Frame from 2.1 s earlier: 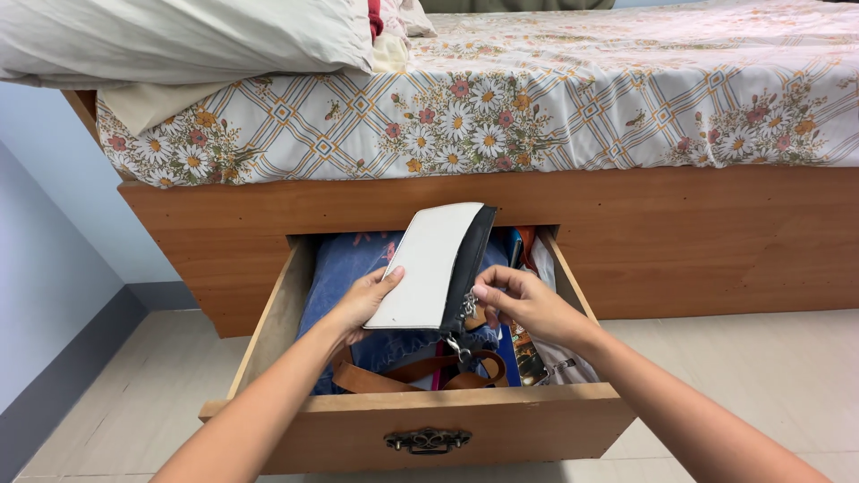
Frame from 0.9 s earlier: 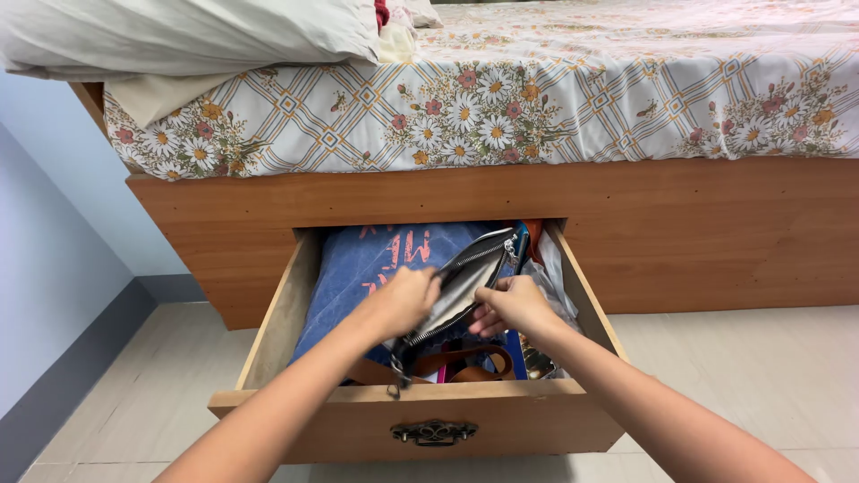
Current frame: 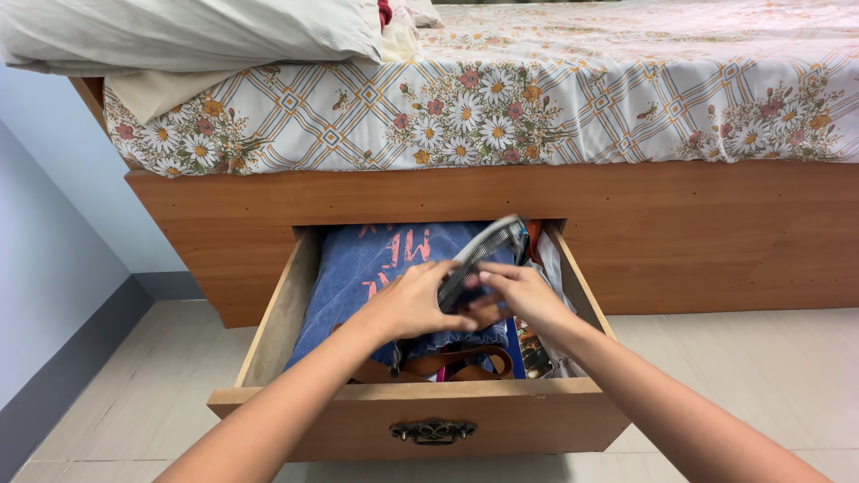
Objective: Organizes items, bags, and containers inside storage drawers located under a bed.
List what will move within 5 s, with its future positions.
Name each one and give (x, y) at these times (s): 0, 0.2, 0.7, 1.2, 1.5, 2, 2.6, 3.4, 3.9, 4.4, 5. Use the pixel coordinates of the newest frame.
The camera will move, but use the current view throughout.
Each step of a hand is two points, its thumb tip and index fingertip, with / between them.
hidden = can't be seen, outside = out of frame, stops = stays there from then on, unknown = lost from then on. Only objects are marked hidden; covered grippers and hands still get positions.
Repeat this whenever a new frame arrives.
white and black zip clutch: (470, 266) (443, 258) (455, 282) (482, 237) (506, 219) (511, 191) (490, 244) (516, 252) (488, 319) (447, 368) (488, 344)
blue denim tote bag: (392, 275) (392, 275) (392, 275) (392, 275) (392, 275) (392, 275) (392, 275) (412, 279) (409, 261) (411, 273) (403, 272)
left hand: (469, 321)/(460, 259) (432, 255)/(431, 234) (480, 245)/(491, 177) (468, 205)/(481, 187) (399, 215)/(412, 197) (429, 229)/(422, 210) (463, 277)/(491, 260) (392, 287)/(414, 290) (377, 357)/(407, 290) (367, 276)/(393, 259) (276, 195)/(307, 221)
right hand: (483, 277)/(471, 273) (491, 265)/(488, 227) (511, 223)/(505, 218) (516, 211)/(510, 196) (579, 190)/(570, 186) (607, 180)/(612, 164) (531, 247)/(510, 255) (566, 271)/(556, 258) (559, 312)/(540, 303) (512, 340)/(501, 342) (554, 310)/(540, 311)

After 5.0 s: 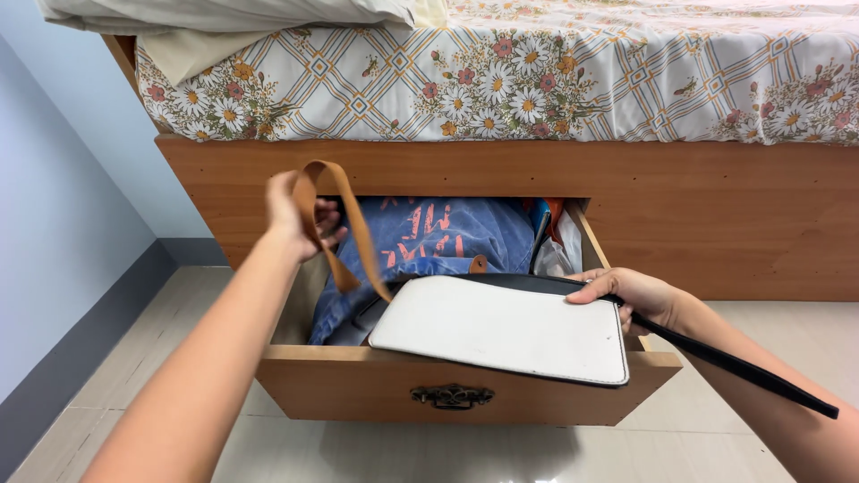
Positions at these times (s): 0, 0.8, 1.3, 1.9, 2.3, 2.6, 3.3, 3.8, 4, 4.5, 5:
white and black zip clutch: (502, 327) (515, 331) (555, 294) (543, 352) (562, 306) (568, 291) (561, 261) (537, 301) (520, 323) (504, 348) (503, 350)
left hand: (291, 172)/(322, 200) (367, 334)/(403, 294) (332, 199)/(335, 212) (379, 286)/(391, 253) (400, 316)/(393, 300) (405, 282)/(401, 286) (404, 257)/(437, 263) (431, 354)/(422, 357) (406, 280)/(409, 299) (383, 256)/(404, 227) (399, 243)/(409, 237)
right hand: (572, 295)/(556, 296) (580, 297)/(573, 304) (629, 276)/(598, 275) (601, 309)/(574, 309) (627, 277)/(598, 277) (634, 269)/(609, 270) (631, 254)/(629, 268) (598, 272)/(581, 272) (586, 290)/(561, 289) (565, 309)/(539, 307) (563, 316)/(529, 315)

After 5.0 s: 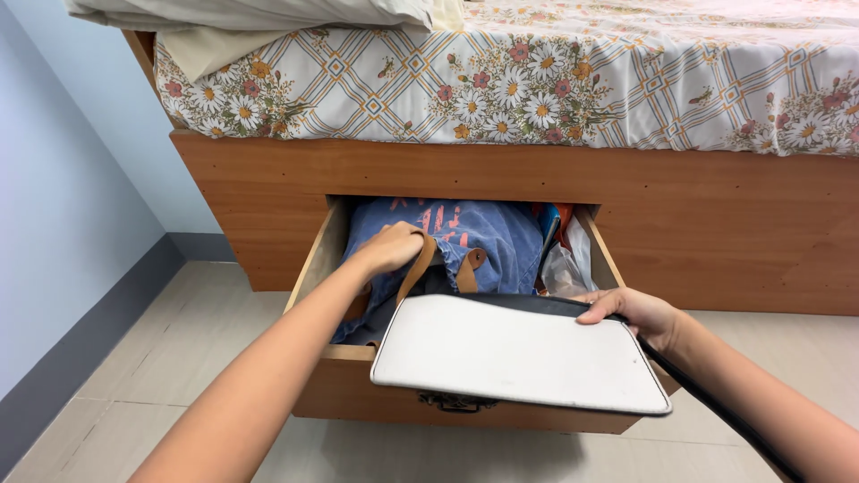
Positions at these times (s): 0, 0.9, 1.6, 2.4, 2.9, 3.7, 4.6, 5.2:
white and black zip clutch: (518, 350) (519, 340) (419, 299) hidden hidden hidden hidden hidden
blue denim tote bag: (443, 255) (448, 257) (445, 249) (446, 259) (454, 269) (462, 273) (456, 283) (434, 286)
left hand: (417, 241)/(426, 235) (416, 320)/(441, 275) (412, 259)/(414, 245) (457, 320)/(459, 270) (431, 293)/(465, 259) (528, 338)/(532, 292) (534, 346)/(506, 338) (355, 358)/(322, 298)
right hand: (581, 320)/(545, 317) (583, 309)/(572, 315) (455, 308)/(453, 307) (487, 262)/(475, 254) (472, 314)/(456, 308) (592, 295)/(576, 304) (572, 361)/(565, 357) (497, 367)/(514, 380)

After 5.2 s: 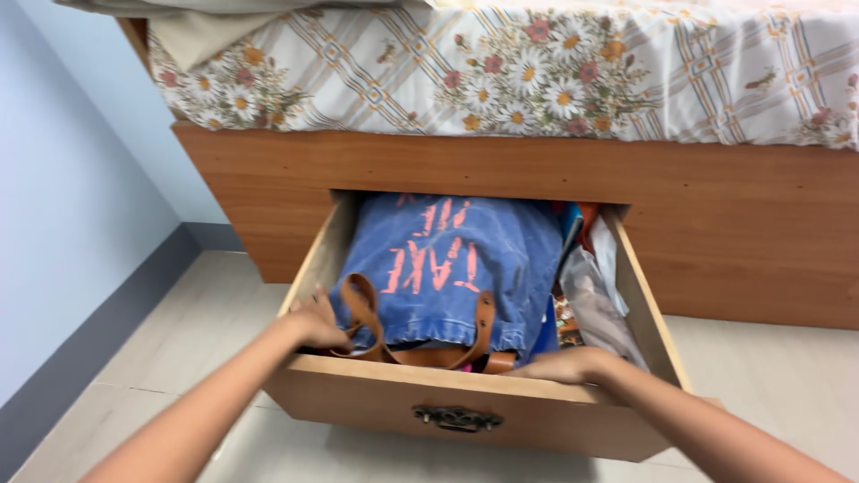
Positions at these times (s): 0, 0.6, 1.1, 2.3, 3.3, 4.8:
blue denim tote bag: (440, 279) (440, 279) (440, 279) (440, 279) (440, 279) (377, 325)
wooden drawer: (466, 349) (459, 340) (464, 350) (469, 371) (450, 402) (404, 395)
left hand: (353, 353)/(324, 288) (305, 313)/(291, 297) (300, 316)/(282, 311) (320, 273)/(308, 271) (321, 299)/(309, 248) (263, 260)/(273, 259)
right hand: (497, 377)/(518, 388) (620, 337)/(652, 327) (638, 352)/(661, 338) (634, 293)/(659, 293) (618, 329)/(653, 319) (576, 271)/(568, 283)

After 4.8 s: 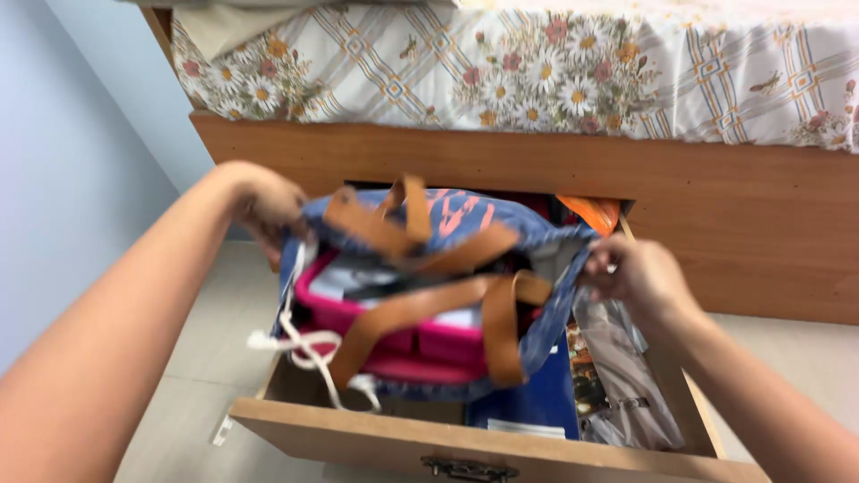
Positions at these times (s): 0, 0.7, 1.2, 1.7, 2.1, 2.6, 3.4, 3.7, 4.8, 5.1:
blue denim tote bag: (427, 293) (427, 230) (431, 215) (424, 176) (429, 173) (424, 174) (693, 170) outside (722, 315) (712, 325)
left hand: (309, 240)/(316, 240) (344, 138)/(350, 143) (348, 142)/(352, 149) (227, 69)/(312, 86) (297, 112)/(297, 101) (255, 78)/(284, 100) outside outside/(649, 14) (608, 199)/(620, 225) (611, 198)/(618, 218)
right hand: (605, 243)/(598, 254) (483, 343)/(534, 205) (521, 249)/(552, 223) (534, 148)/(547, 134) (523, 137)/(562, 135) (540, 156)/(553, 176) outside outside outside (843, 245)/outside

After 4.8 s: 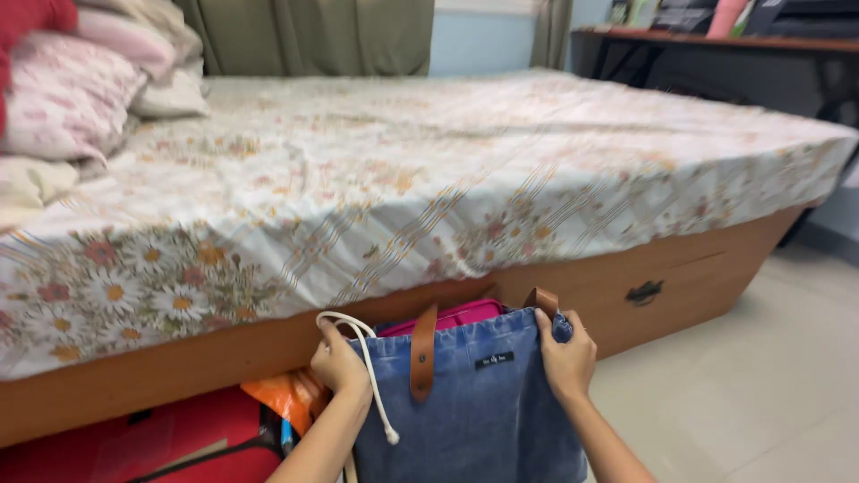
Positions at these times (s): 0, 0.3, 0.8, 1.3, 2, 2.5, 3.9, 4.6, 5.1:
blue denim tote bag: (467, 400) (467, 407) (485, 388) (475, 386) stops
left hand: (324, 314)/(351, 333) (327, 311)/(352, 323) (315, 333)/(319, 345) (271, 476)/(273, 474) outside outside outside outside outside
right hand: (539, 307)/(558, 315) (525, 306)/(551, 306) (508, 310)/(534, 278) (311, 482)/(310, 450) outside outside outside outside/(327, 476) outside

